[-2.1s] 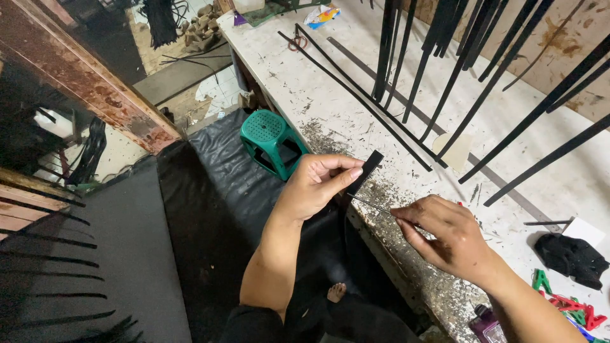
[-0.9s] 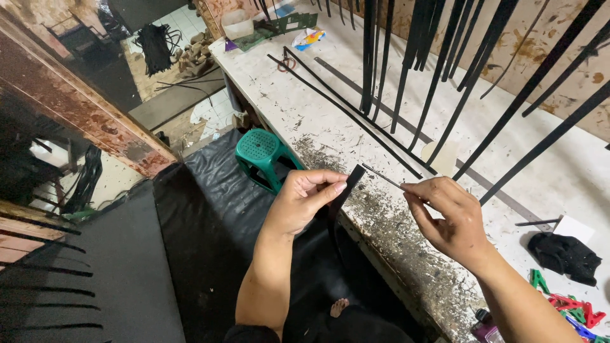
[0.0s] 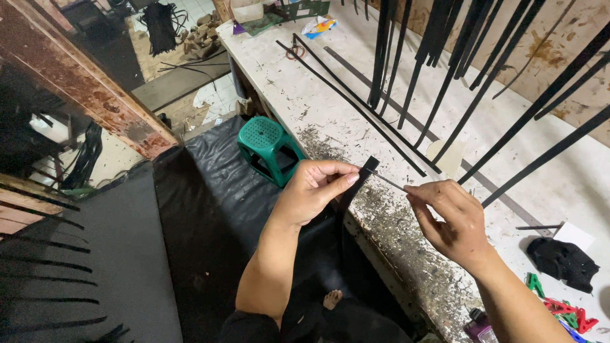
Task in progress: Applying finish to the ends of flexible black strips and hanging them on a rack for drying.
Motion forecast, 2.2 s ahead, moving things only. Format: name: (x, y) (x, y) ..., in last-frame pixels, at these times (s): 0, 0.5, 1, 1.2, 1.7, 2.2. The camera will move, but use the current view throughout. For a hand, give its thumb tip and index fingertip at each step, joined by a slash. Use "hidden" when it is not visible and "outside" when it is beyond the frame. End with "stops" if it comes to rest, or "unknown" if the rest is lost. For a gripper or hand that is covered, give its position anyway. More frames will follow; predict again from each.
thin metal applicator stick: (393, 184) (373, 211) (398, 185) (416, 167) (430, 182) (429, 191)
left hand: (356, 176)/(362, 170) (356, 174)/(361, 169) (357, 179)/(362, 174) (356, 181)/(361, 175) (350, 180)/(351, 170) (340, 183)/(340, 175)
right hand: (413, 199)/(405, 195) (403, 223)/(396, 219) (417, 200)/(409, 194) (431, 186)/(425, 181) (440, 201)/(440, 194) (439, 213)/(439, 203)

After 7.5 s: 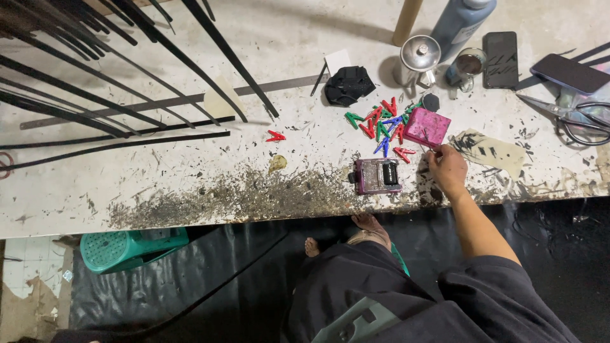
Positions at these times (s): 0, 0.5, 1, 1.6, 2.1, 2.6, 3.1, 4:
flexible black strip: hidden hidden (193, 308) outside outside outside outside outside
right hand: (427, 155)/(433, 154) (425, 154)/(431, 154) (431, 145)/(436, 148) (245, 242)/(234, 226) outside outside outside outside

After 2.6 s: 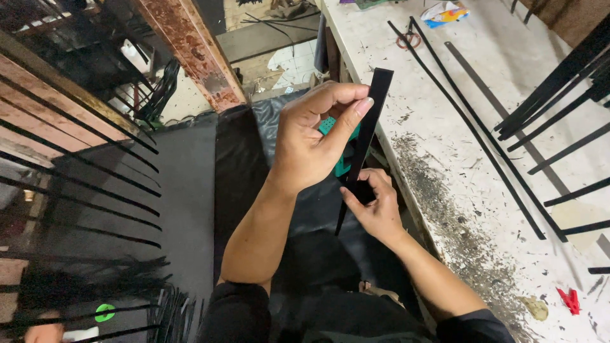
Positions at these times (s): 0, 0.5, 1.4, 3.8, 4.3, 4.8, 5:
flexible black strip: (356, 167) (340, 128) (315, 45) outside outside outside outside
left hand: (367, 103)/(369, 92) (328, 68)/(332, 61) unknown
right hand: (346, 188)/(357, 181) (338, 147)/(347, 148) (304, 79)/(316, 49) outside outside outside outside

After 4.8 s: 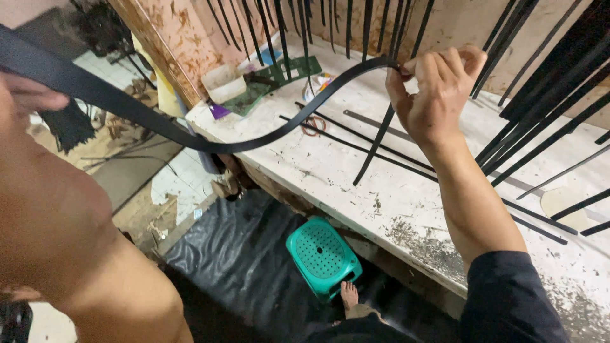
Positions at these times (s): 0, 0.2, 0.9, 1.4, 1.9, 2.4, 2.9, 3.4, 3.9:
flexible black strip: (286, 129) (283, 145) (273, 138) (352, 93) (388, 96) (388, 64) outside outside outside
left hand: outside/(44, 96) outside outside outside (67, 108)/(114, 124) (148, 65)/(152, 72) outside outside unknown
right hand: (398, 65)/(409, 74) (403, 73)/(415, 86) (419, 34)/(433, 49) outside outside outside outside outside outside

